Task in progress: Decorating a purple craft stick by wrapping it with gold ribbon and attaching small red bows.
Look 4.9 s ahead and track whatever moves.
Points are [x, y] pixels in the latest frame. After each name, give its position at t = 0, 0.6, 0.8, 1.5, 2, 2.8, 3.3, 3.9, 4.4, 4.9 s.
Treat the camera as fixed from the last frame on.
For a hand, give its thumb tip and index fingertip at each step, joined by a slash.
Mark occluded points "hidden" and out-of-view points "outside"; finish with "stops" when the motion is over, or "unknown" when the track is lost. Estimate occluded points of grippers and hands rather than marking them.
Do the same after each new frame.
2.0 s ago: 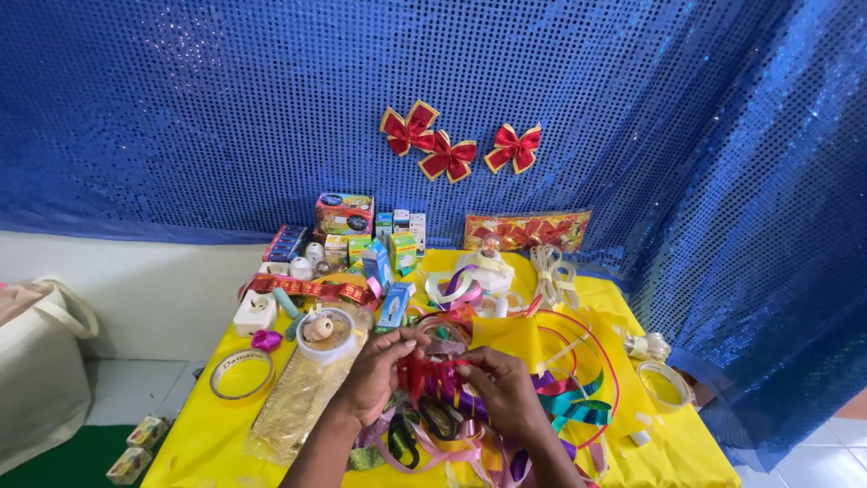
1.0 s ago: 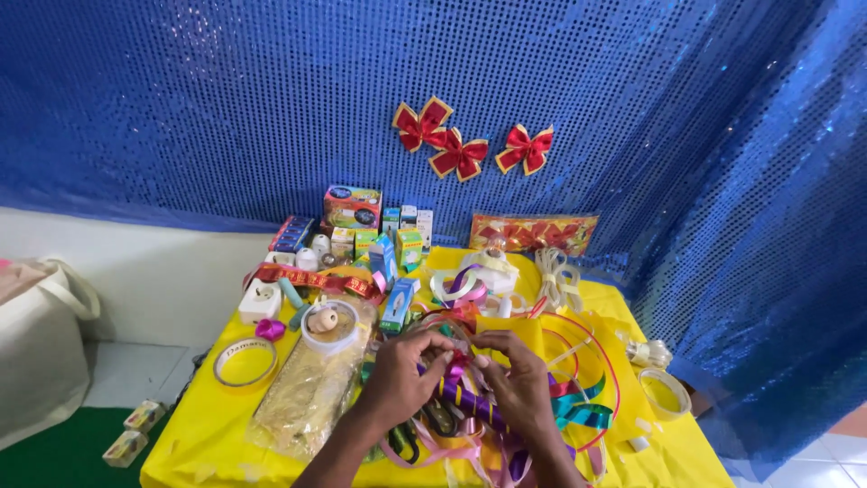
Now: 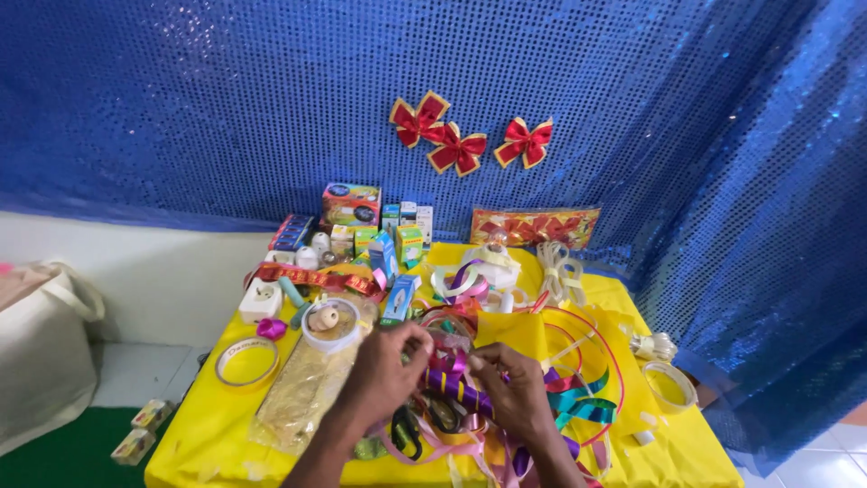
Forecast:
purple gold-striped stick with bulb tip: [484, 403] [490, 399] [488, 389] [483, 367] [481, 370] [471, 370] [472, 376] [483, 388] [491, 394] [491, 392]
small red ribbon bow: [430, 355] [385, 344] [385, 352] [420, 336] [422, 348] hidden hidden [427, 363] [423, 362] [421, 362]
left hand: [428, 353]/[433, 353] [378, 336]/[382, 333] [381, 342]/[384, 340] [415, 319]/[420, 313] [423, 329]/[419, 320] [424, 334]/[411, 294] [424, 338]/[417, 301] [424, 341]/[419, 303] [424, 344]/[417, 309] [402, 332]/[413, 316]
right hand: [471, 360]/[468, 365] [440, 382]/[434, 352] [446, 366]/[444, 340] [460, 347]/[459, 322] [453, 350]/[450, 326] [440, 368]/[466, 310] [432, 363]/[439, 318] [436, 342]/[437, 339] [440, 347]/[441, 348] [446, 354]/[440, 339]

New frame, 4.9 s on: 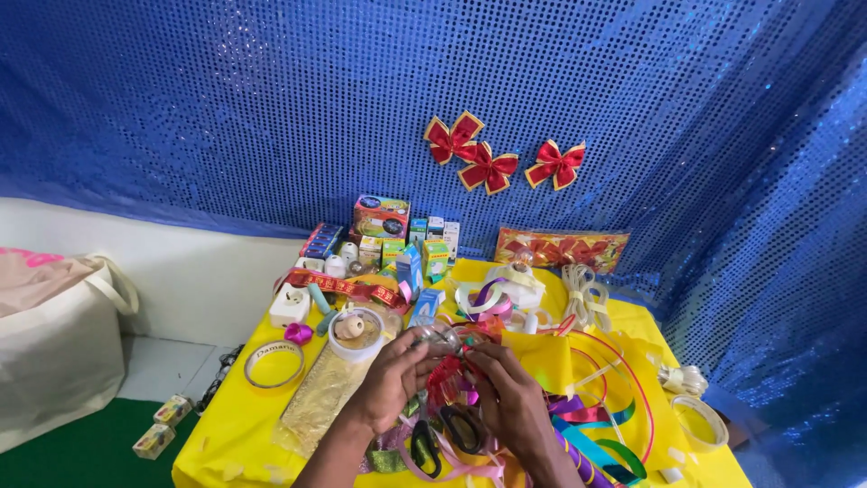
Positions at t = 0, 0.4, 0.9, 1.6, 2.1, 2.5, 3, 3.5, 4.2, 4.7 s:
purple gold-striped stick with bulb tip: [518, 413] [518, 415] [520, 417] [524, 417] [525, 420] [521, 420] [529, 424] [533, 423] [527, 418] [526, 423]
small red ribbon bow: [446, 377] [450, 376] [456, 375] [459, 375] [466, 379] [467, 379] [473, 373] stops
left hand: [428, 345]/[440, 330] [446, 361]/[448, 346] [454, 366]/[452, 344] [448, 359]/[454, 342] [458, 368]/[457, 340] [467, 362]/[467, 350] [470, 356]/[466, 336] [471, 356]/[463, 341] [467, 358]/[467, 333] [461, 363]/[453, 325]
right hand: [472, 371]/[467, 356] [473, 375]/[465, 356] [470, 375]/[466, 355] [473, 373]/[471, 354] [477, 377]/[470, 358] [478, 381]/[470, 359] [484, 388]/[483, 354] [470, 389]/[472, 388] [487, 349]/[494, 348] [480, 349]/[488, 351]

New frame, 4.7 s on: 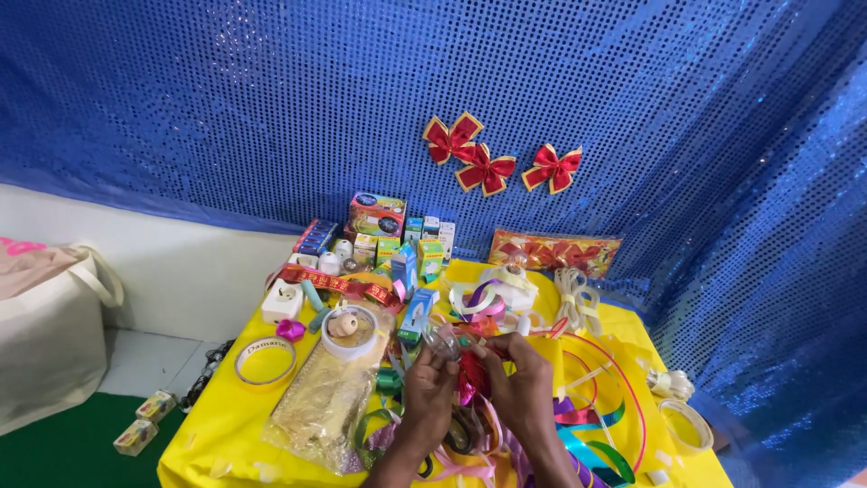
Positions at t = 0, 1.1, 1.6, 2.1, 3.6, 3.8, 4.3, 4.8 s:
purple gold-striped stick with bulb tip: [522, 423] [524, 428] [529, 432] [531, 432] stops
left hand: [458, 362]/[449, 325] [467, 369]/[458, 353] [469, 377]/[455, 356] [464, 380]/[450, 355] [463, 383]/[446, 364] [464, 382]/[448, 368] [470, 382]/[456, 358] [470, 387]/[451, 362]
right hand: [477, 349]/[484, 351] [474, 351]/[478, 352] [469, 357]/[469, 360] [474, 361]/[473, 365] [474, 387]/[470, 367] [472, 388]/[469, 368] [471, 388]/[466, 367] [476, 394]/[467, 366]

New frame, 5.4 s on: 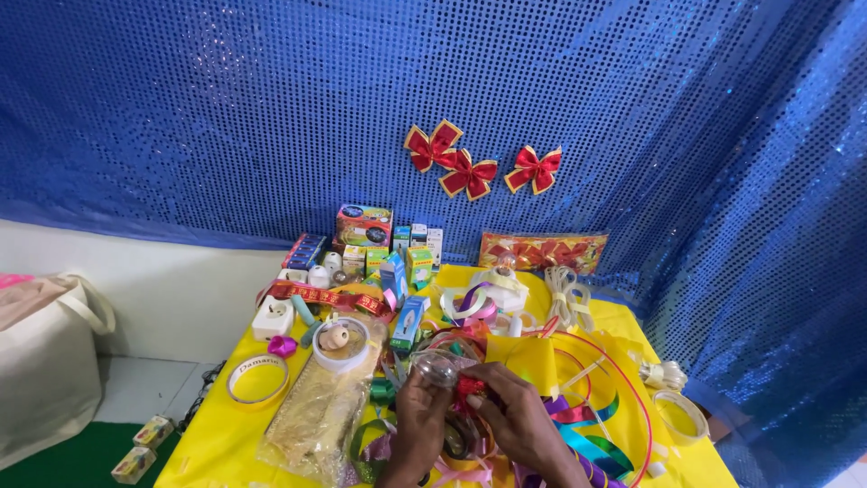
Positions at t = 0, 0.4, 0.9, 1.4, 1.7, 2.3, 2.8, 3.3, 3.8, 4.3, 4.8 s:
purple gold-striped stick with bulb tip: [526, 434] [528, 434] [528, 432] [529, 428] [533, 425] [526, 418] [521, 422] [518, 426] [518, 421] stops
small red ribbon bow: [469, 388] [468, 385] [467, 383] [469, 374] [469, 372] [468, 369] [460, 376] [460, 383] [460, 384] [457, 384] [453, 376]
left hand: [456, 384]/[453, 366] [459, 384]/[459, 366] [458, 388]/[447, 372] [462, 384]/[451, 373] [460, 379]/[451, 369] [458, 376]/[450, 362] [442, 366]/[444, 348] [446, 371]/[430, 343] [442, 364]/[440, 336] [471, 361]/[462, 347] [473, 374]/[463, 349]
right hand: [471, 395]/[462, 373] [471, 392]/[463, 369] [472, 391]/[462, 366] [471, 387]/[466, 365] [470, 387]/[464, 361] [479, 402]/[489, 361] [483, 407]/[486, 384] [477, 413]/[481, 384] [478, 411]/[483, 381] [483, 412]/[493, 382] [482, 410]/[495, 380]

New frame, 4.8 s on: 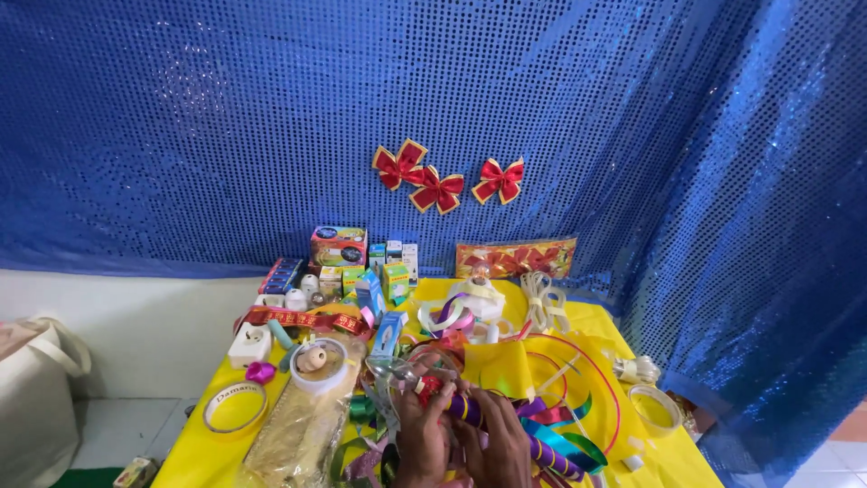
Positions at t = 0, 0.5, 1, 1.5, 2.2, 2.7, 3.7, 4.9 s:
small red ribbon bow: [429, 388] [427, 382] [427, 379] [444, 378] [436, 390] [443, 380] [430, 384] [417, 391]
left hand: [449, 384]/[438, 360] [442, 363]/[441, 381] [449, 364]/[452, 375] [393, 389]/[417, 335] [394, 386]/[433, 354] [410, 379]/[426, 356] [421, 390]/[414, 364] [425, 373]/[430, 369]
right hand: [460, 420]/[470, 388] [465, 427]/[480, 387] [480, 429]/[491, 401] [482, 425]/[497, 400] [479, 430]/[489, 408] [480, 427]/[497, 401] [477, 425]/[494, 404] [483, 436]/[491, 410]

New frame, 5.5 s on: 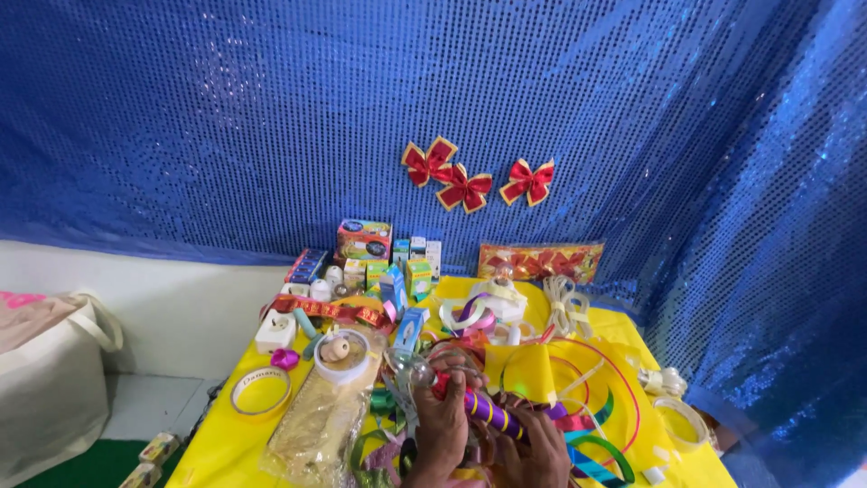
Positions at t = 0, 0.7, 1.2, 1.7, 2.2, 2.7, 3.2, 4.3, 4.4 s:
left hand: [457, 369]/[463, 363] [441, 385]/[447, 352] [442, 390]/[364, 344] [432, 387]/[377, 346] [440, 385]/[379, 339] [416, 381]/[382, 345] [426, 389]/[382, 349] [433, 363]/[453, 387] [436, 355]/[455, 381]

